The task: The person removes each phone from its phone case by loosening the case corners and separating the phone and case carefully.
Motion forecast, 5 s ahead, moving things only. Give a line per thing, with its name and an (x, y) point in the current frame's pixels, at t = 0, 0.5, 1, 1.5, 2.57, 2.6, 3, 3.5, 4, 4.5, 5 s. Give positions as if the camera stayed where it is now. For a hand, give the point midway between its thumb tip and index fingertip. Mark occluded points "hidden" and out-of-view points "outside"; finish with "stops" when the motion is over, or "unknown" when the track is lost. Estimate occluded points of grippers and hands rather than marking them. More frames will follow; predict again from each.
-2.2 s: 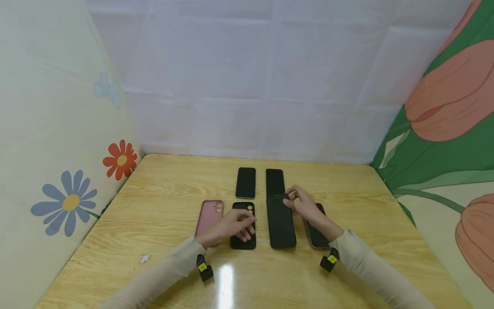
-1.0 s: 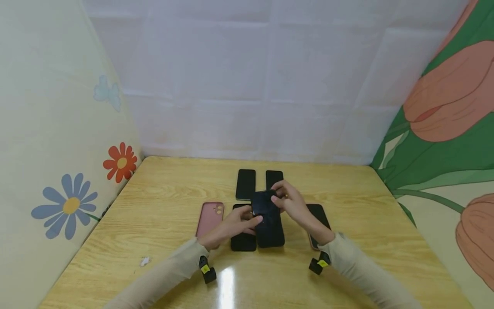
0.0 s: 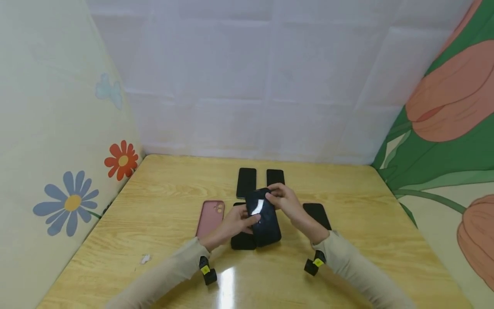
black-screen smartphone: (263, 217) (264, 212) (264, 214) (265, 214) (264, 214) (264, 214) (263, 215) (262, 215) (261, 215) (258, 214) (255, 211)
black phone case: (263, 217) (264, 212) (264, 214) (265, 214) (264, 214) (264, 214) (263, 215) (262, 215) (261, 215) (258, 214) (255, 211)
left hand: (263, 214) (264, 208) (267, 210) (267, 210) (264, 211) (264, 211) (262, 212) (261, 213) (259, 213) (256, 212) (253, 210)

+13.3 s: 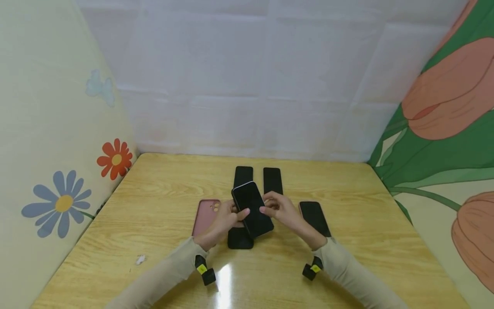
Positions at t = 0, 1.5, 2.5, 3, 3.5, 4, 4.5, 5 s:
black-screen smartphone: (253, 210) (263, 212) (275, 204) (282, 197) (290, 191) (297, 185) (300, 182) (304, 181)
black phone case: (252, 212) (251, 224) (256, 220) stops
left hand: (250, 207) (254, 213) (255, 215) (256, 215) stops
right hand: (263, 207) (272, 205) (285, 197) (292, 193) (301, 187) (308, 183) (313, 180) (316, 179)

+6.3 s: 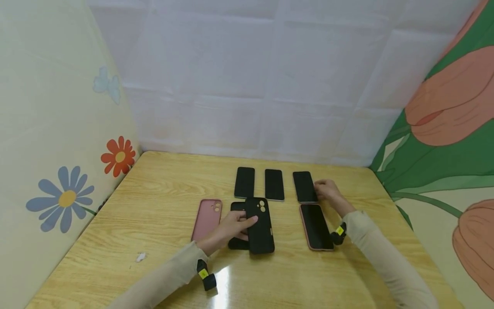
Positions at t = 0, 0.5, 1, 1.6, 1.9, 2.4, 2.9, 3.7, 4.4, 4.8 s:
black phone case: (260, 226) (264, 227) (271, 226) (277, 226) (278, 228) (282, 230) (281, 228) (278, 228) stops
left hand: (259, 220) (262, 221) (267, 221) (274, 221) (277, 222) (280, 225) (278, 221) (269, 219) (265, 219) (266, 222)
right hand: (319, 186) (324, 185) (319, 189) (321, 196) (321, 199) (322, 205) (320, 205) (323, 206) (320, 212) (319, 214)

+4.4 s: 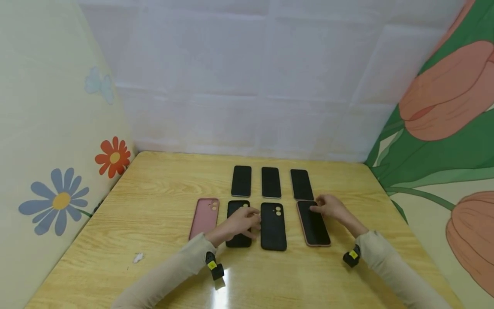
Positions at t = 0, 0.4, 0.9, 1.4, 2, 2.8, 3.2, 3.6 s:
smartphone in pink case: (313, 223) (314, 223) (313, 223) (313, 222) (312, 218) (304, 209) (298, 211) (287, 213)
left hand: (262, 217) (264, 220) (265, 222) (268, 219) (266, 219) (270, 209) (273, 209) (276, 211)
right hand: (317, 208) (316, 211) (317, 207) (318, 203) (315, 192) (308, 183) (301, 183) (292, 185)

